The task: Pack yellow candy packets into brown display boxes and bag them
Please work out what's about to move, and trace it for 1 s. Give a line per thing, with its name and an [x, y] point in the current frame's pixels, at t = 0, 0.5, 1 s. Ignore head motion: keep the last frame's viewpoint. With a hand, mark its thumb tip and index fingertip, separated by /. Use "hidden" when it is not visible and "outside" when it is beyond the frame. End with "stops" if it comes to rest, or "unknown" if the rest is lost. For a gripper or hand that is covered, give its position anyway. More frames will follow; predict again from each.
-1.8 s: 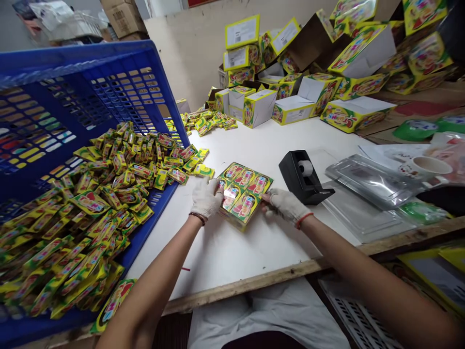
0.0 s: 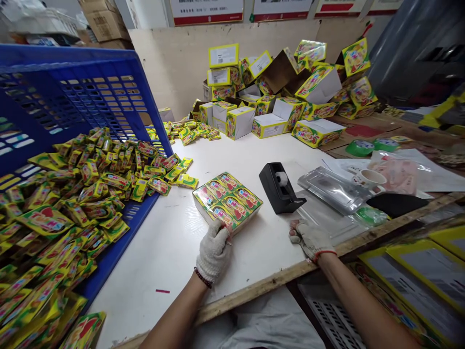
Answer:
left hand: [225, 234]/[231, 230] [226, 234]/[230, 229] [234, 231]/[234, 229]
right hand: [285, 218]/[293, 224] [235, 229]/[245, 241] [235, 231]/[242, 240]

